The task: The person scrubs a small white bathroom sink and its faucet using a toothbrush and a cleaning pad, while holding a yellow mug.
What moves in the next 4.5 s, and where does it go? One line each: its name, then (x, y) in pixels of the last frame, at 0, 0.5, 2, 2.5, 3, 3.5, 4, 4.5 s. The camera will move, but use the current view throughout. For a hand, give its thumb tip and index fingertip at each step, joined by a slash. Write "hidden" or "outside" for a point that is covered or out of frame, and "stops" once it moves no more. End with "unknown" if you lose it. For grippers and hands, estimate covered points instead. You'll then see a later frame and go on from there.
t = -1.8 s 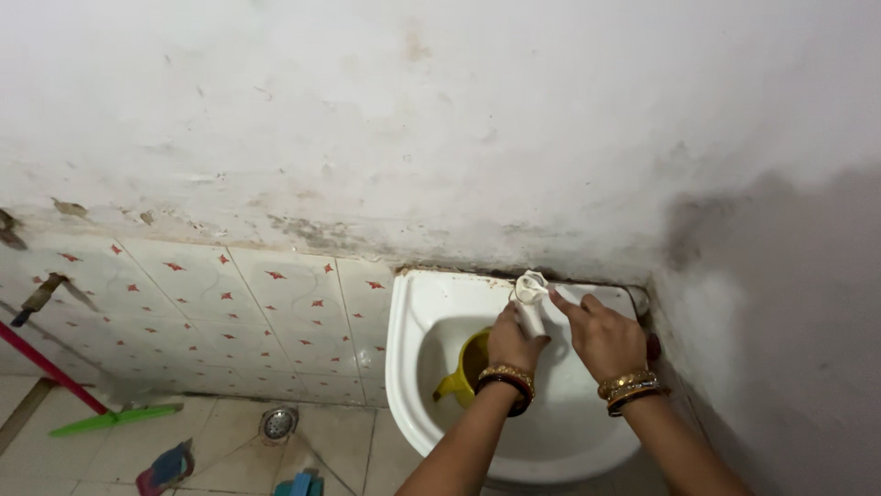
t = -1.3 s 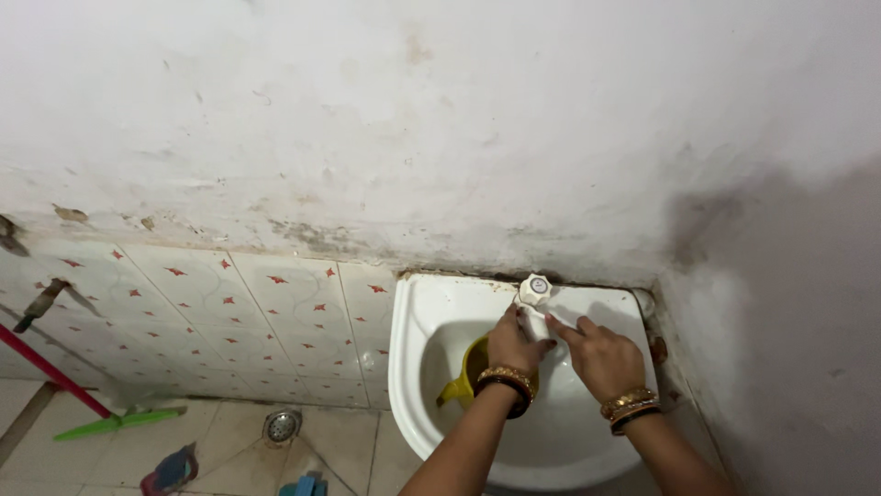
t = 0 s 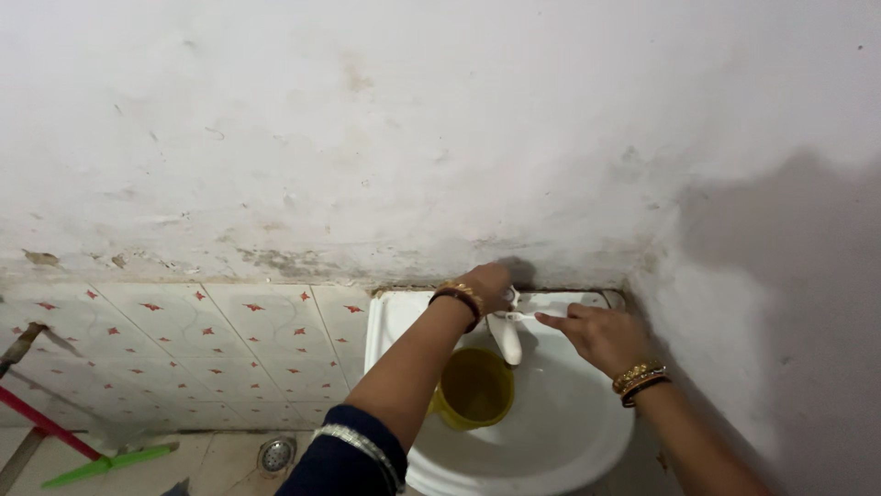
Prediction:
white toothbrush: (534, 316) (538, 313) (521, 263) (498, 255) (517, 254) (512, 267) (509, 273) (526, 280)
left hand: (507, 304)/(507, 289) (496, 316)/(511, 282) (526, 309)/(461, 279) (523, 309)/(460, 278) (521, 314)/(463, 281) (524, 313)/(469, 284) (519, 316)/(471, 281) (517, 318)/(499, 287)
right hand: (568, 326)/(539, 314) (574, 322)/(545, 307) (509, 288)/(509, 282) (507, 296)/(504, 279) (509, 262)/(518, 260) (506, 264)/(514, 260) (516, 273)/(520, 273) (533, 273)/(536, 267)

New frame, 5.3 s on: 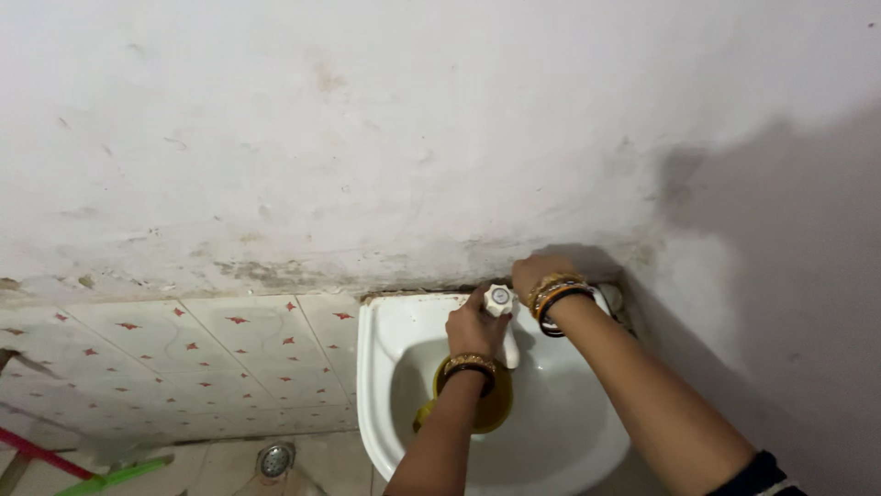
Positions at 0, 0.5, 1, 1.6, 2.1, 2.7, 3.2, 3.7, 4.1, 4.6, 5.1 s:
white toothbrush: (521, 289) (526, 296) (522, 299) (519, 297) (515, 307) (517, 299) (530, 308) (530, 295) (529, 300) (534, 294) (533, 290)
left hand: (508, 316)/(490, 284) (505, 317)/(488, 286) (505, 320)/(488, 289) (507, 318)/(490, 289) (511, 317)/(488, 289) (511, 321)/(490, 288) (521, 340)/(479, 282) (515, 338)/(481, 285) stops
right hand: (529, 276)/(534, 280) (543, 299)/(539, 305) (539, 311)/(541, 300) (534, 287)/(536, 283) (523, 297)/(525, 286) (531, 292)/(534, 280) (545, 312)/(548, 311) (520, 284)/(526, 286) (514, 291)/(521, 295) (517, 294)/(523, 297) (526, 293)/(526, 287)

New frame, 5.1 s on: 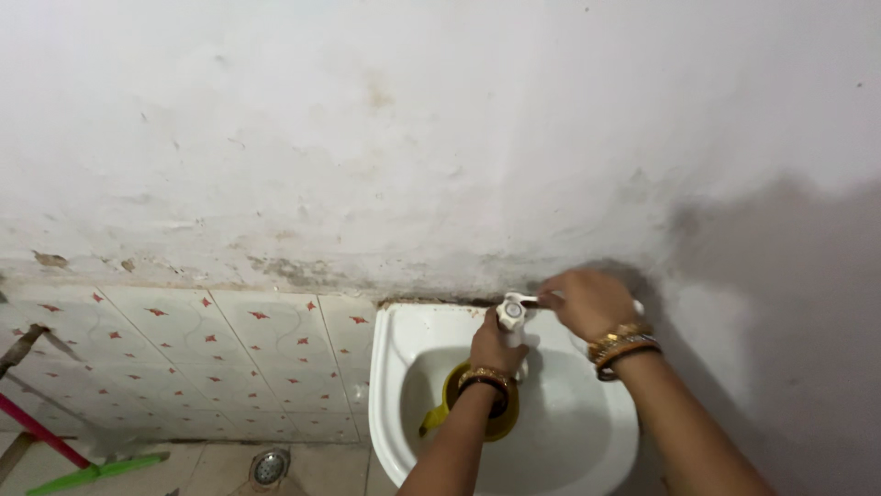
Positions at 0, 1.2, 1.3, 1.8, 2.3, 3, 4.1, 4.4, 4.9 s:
white toothbrush: (553, 300) (527, 320) (528, 313) (530, 314) (528, 324) (528, 324) (514, 316) (518, 320) (534, 311)
left hand: (527, 347)/(499, 307) (522, 312)/(520, 300) (526, 320)/(515, 297) (528, 320)/(510, 296) (527, 319)/(517, 301) (523, 320)/(518, 309) (521, 317)/(517, 306) (522, 317)/(517, 302) (523, 325)/(514, 301)
right hand: (547, 302)/(547, 298) (539, 339)/(522, 320) (540, 328)/(525, 311) (542, 325)/(525, 308) (546, 348)/(529, 327) (534, 333)/(519, 319) (528, 324)/(513, 311) (533, 333)/(515, 313) (545, 323)/(530, 305)

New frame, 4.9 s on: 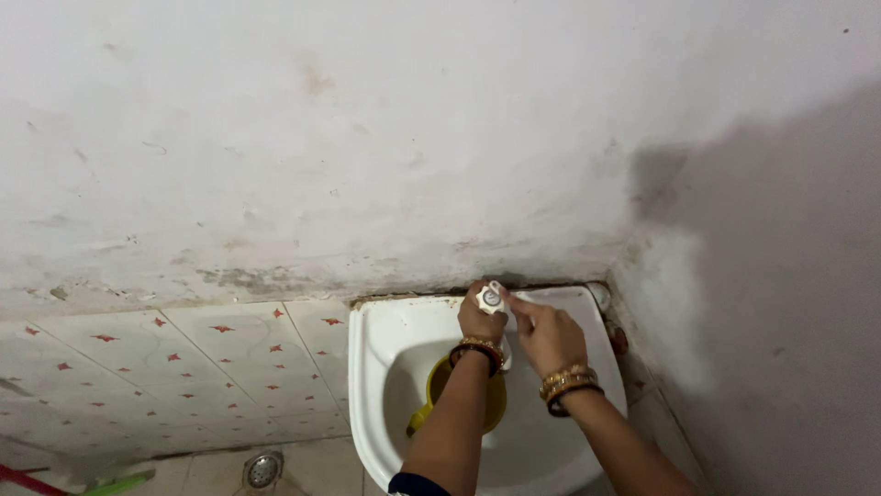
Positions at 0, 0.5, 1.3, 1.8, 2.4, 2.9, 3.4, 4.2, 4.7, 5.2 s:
white toothbrush: (508, 299) (500, 327) (502, 310) (498, 318) (501, 295) (493, 311) (510, 279) (520, 255) (515, 246) (526, 249)
right hand: (520, 310)/(504, 292) (515, 344)/(499, 323) (513, 327)/(498, 307) (515, 338)/(494, 317) (512, 312)/(495, 288) (514, 331)/(490, 307) (519, 292)/(511, 286) (503, 272)/(510, 272) (497, 269)/(503, 267) (514, 273)/(517, 267)

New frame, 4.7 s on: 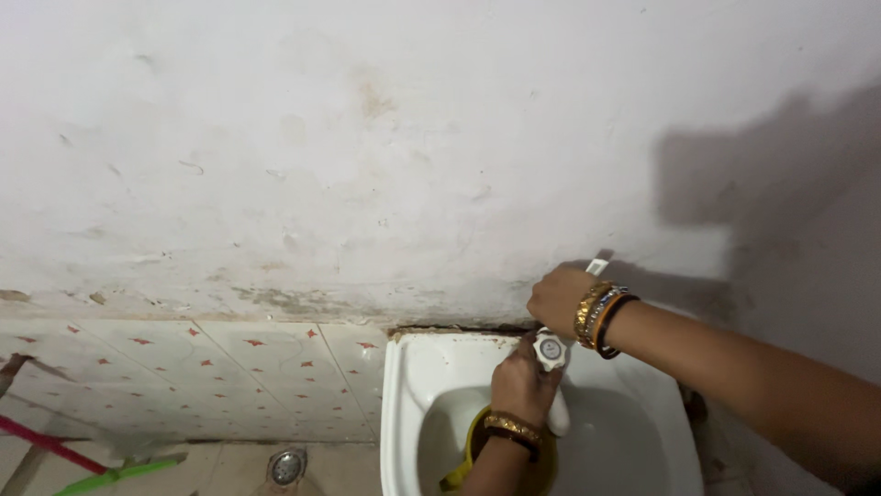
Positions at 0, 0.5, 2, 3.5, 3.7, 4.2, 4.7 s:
white toothbrush: (575, 292) (588, 297) (587, 338) (612, 396) (600, 390) (599, 401) (593, 395)
left hand: (557, 371)/(536, 334) (560, 374)/(540, 344) (514, 374)/(514, 362) (569, 421)/(532, 371) (563, 419)/(516, 370) (567, 416)/(528, 373) (569, 415)/(527, 377)
right hand: (552, 316)/(559, 314) (572, 324)/(575, 316) (584, 342)/(575, 332) (569, 384)/(569, 382) (555, 379)/(557, 376) (553, 378)/(569, 383) (555, 379)/(568, 380)

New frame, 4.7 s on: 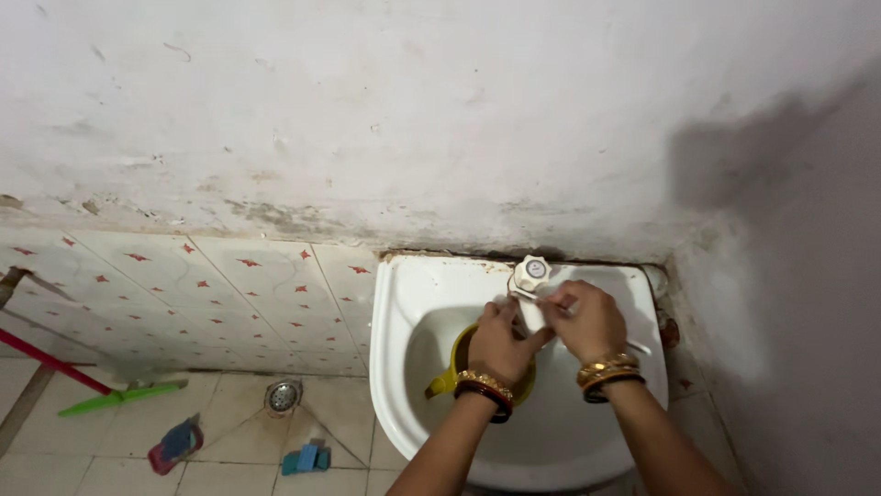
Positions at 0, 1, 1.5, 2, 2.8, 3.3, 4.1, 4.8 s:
white toothbrush: (578, 320) (321, 418) outside outside outside outside outside outside
teal soap dish with blue soap: (307, 459) (307, 459) (307, 459) (307, 459) (301, 452) (319, 465) (296, 463) (264, 484)
left hand: (553, 335)/(514, 303) outside outside outside outside outside outside outside
right hand: (542, 304)/(554, 306) (337, 443)/(324, 421) outside (312, 450)/(300, 451) (315, 456)/(294, 451) (339, 463)/(319, 457) (323, 470)/(315, 448) (206, 455)/(196, 434)

